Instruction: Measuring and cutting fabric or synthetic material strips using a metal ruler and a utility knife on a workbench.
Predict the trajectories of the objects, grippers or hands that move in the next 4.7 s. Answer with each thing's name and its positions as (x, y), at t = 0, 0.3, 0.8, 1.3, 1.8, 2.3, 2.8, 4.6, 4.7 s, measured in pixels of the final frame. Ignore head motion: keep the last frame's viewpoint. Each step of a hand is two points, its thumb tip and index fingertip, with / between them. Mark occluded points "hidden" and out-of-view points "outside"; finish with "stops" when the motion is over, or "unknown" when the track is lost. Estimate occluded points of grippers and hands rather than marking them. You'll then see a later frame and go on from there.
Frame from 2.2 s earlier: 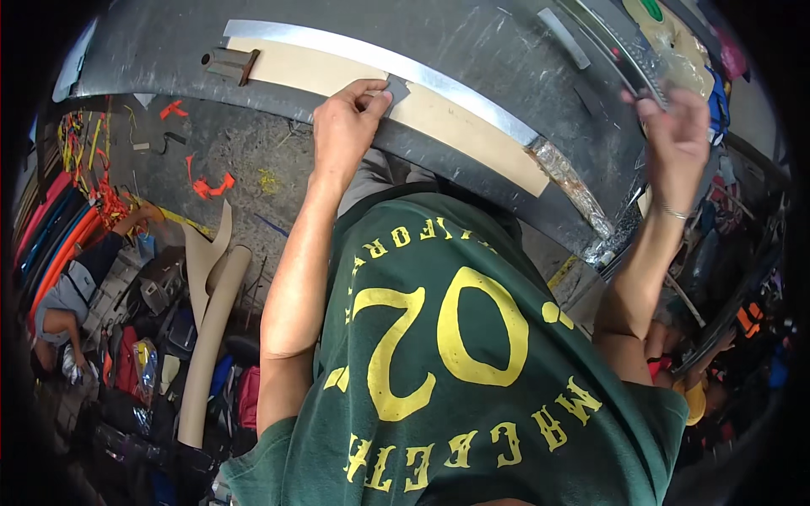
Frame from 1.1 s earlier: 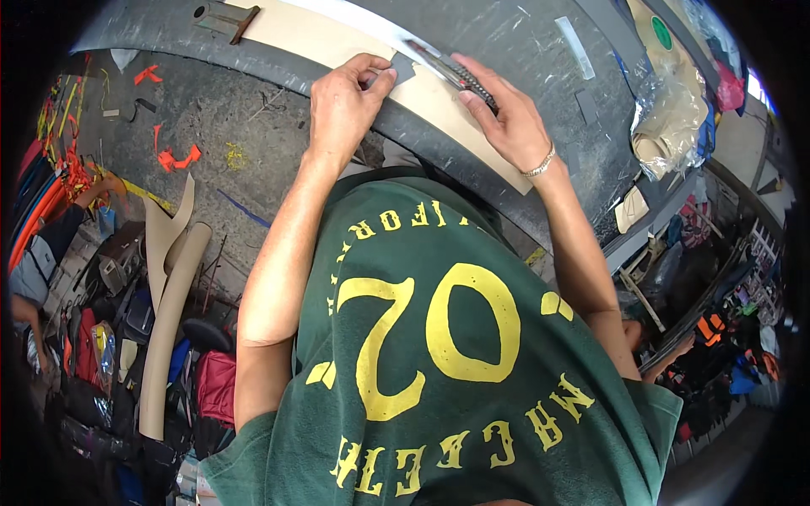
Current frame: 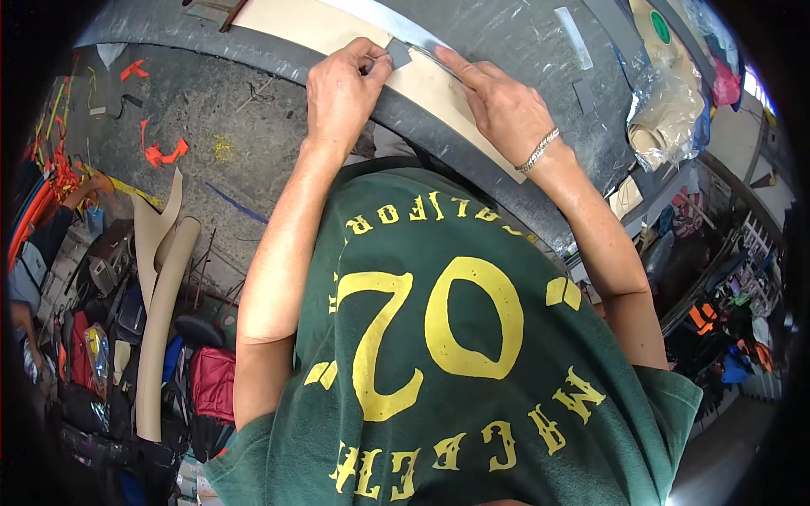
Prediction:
utility knife: (439, 63) (444, 62) (462, 57) (479, 53) (554, 82) (575, 71) (583, 91) (411, 73) (403, 67)
small grey offcuts: (397, 53) (394, 56) (385, 60) (377, 44) outside outside outside (365, 130) (363, 123)
left hand: (393, 62)/(384, 55) (388, 65)/(378, 54) (374, 73)/(370, 65) (379, 39)/(382, 32) outside outside outside (359, 124)/(363, 105) (360, 125)/(362, 105)

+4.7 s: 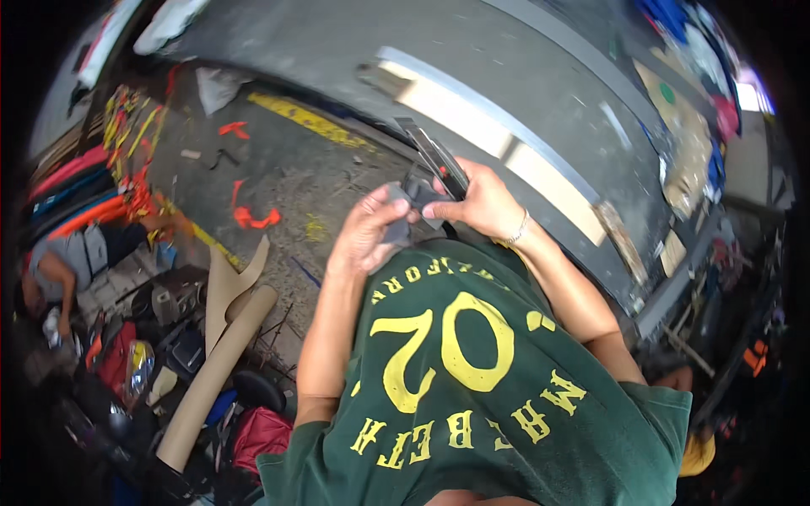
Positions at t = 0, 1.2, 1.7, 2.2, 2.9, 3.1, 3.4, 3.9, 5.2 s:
utility knife: (434, 158) (234, 82) (312, 101) (326, 111) (525, 135) (523, 130) (512, 121) (496, 109) (490, 193)
small grey offcuts: (406, 204) (188, 107) hidden hidden hidden hidden hidden hidden hidden
small rusty metal weight: (383, 80) (383, 80) (383, 80) (383, 80) (383, 80) (383, 80) (383, 80) (383, 80) (403, 50)
left hand: (403, 205)/(406, 190) (184, 105)/(186, 103) (157, 23)/(155, 22) outside (500, 112)/(518, 109) (495, 112)/(517, 108) (480, 102)/(510, 101) (470, 96)/(494, 92) (390, 81)/(421, 55)
right hand: (435, 216)/(452, 192) (221, 108)/(237, 100) (289, 113)/(300, 120) (314, 120)/(327, 117) (508, 164)/(533, 147) (510, 155)/(532, 137) (499, 147)/(521, 126) (479, 135)/(504, 112) (484, 187)/(494, 194)

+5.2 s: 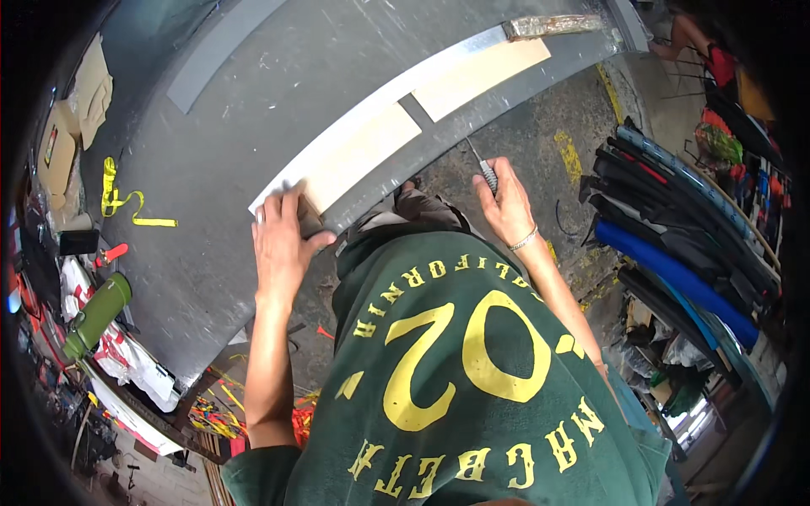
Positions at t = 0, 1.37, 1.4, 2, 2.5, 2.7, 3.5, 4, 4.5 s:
utility knife: (486, 171) outside outside outside (546, 14) stops
long metal ruler: (397, 86) (387, 97) (388, 96) (361, 28) (354, 33) stops
small rusty metal weight: (305, 215) (239, 148) stops
plastic-wrapped metal bar: (553, 25) outside outside outside outside stops
beige notched cardboard template: (421, 101) (421, 101) (421, 101) (421, 101) (401, 123) (404, 122) (411, 112) (396, 86) (367, 26)
left hand: (327, 226)/(306, 184) (336, 148)/(321, 143) (335, 147)/(321, 144) (332, 76)/(307, 66) (387, 167)/(357, 128) (388, 167)/(361, 129) (390, 154)/(357, 114) (345, 104)/(334, 99) (308, 106)/(290, 90)
right hand: (480, 177)/(490, 168) (539, 8)/outside (535, 3)/outside (521, 8)/outside (528, 34)/(525, 15) (530, 47)/(528, 29) (523, 59)/(536, 45) (535, 33)/(537, 32) (521, 45)/(538, 32)

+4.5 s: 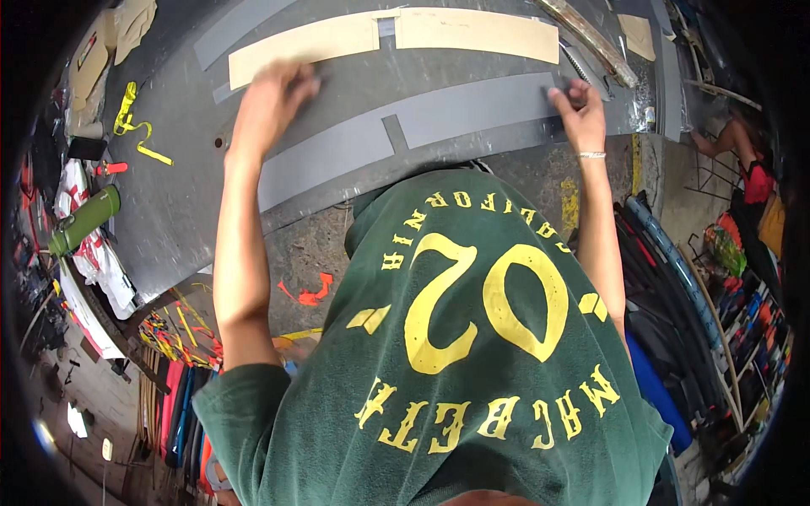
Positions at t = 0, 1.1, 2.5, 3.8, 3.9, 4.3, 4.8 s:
grey notched strip: (410, 121) (403, 127) (713, 96) (651, 42) (649, 41) (649, 39) (661, 44)
left hand: (312, 90)/(301, 69) (283, 189)/(266, 164) (542, 132)/(517, 98) (622, 138)/(608, 132) (620, 140)/(607, 136) stops
right hand: (552, 88)/(578, 81) (542, 95)/(578, 83) (715, 65)/(716, 52) unknown

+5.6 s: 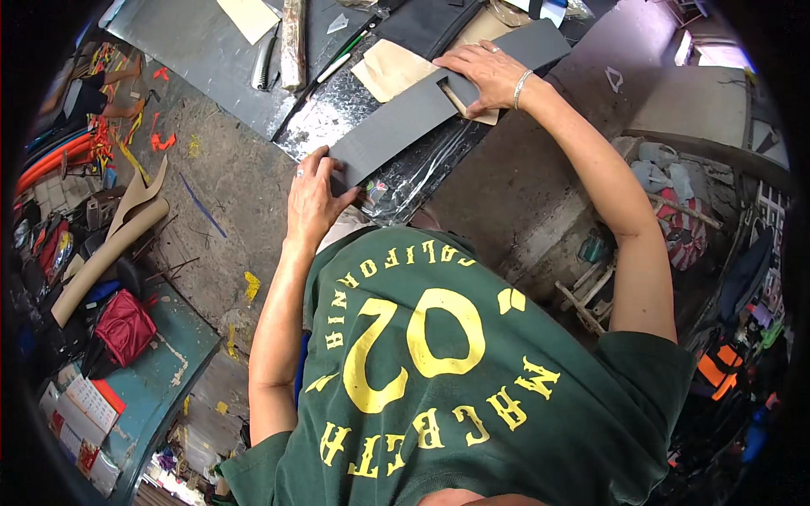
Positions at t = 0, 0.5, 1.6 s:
grey notched strip: (432, 87) (423, 89) (311, 85)
left hand: (357, 191)/(341, 168) (364, 187)/(347, 161) (199, 181)/(201, 169)
right hand: (478, 106)/(443, 61) (478, 108)/(451, 48) (221, 125)/(225, 115)

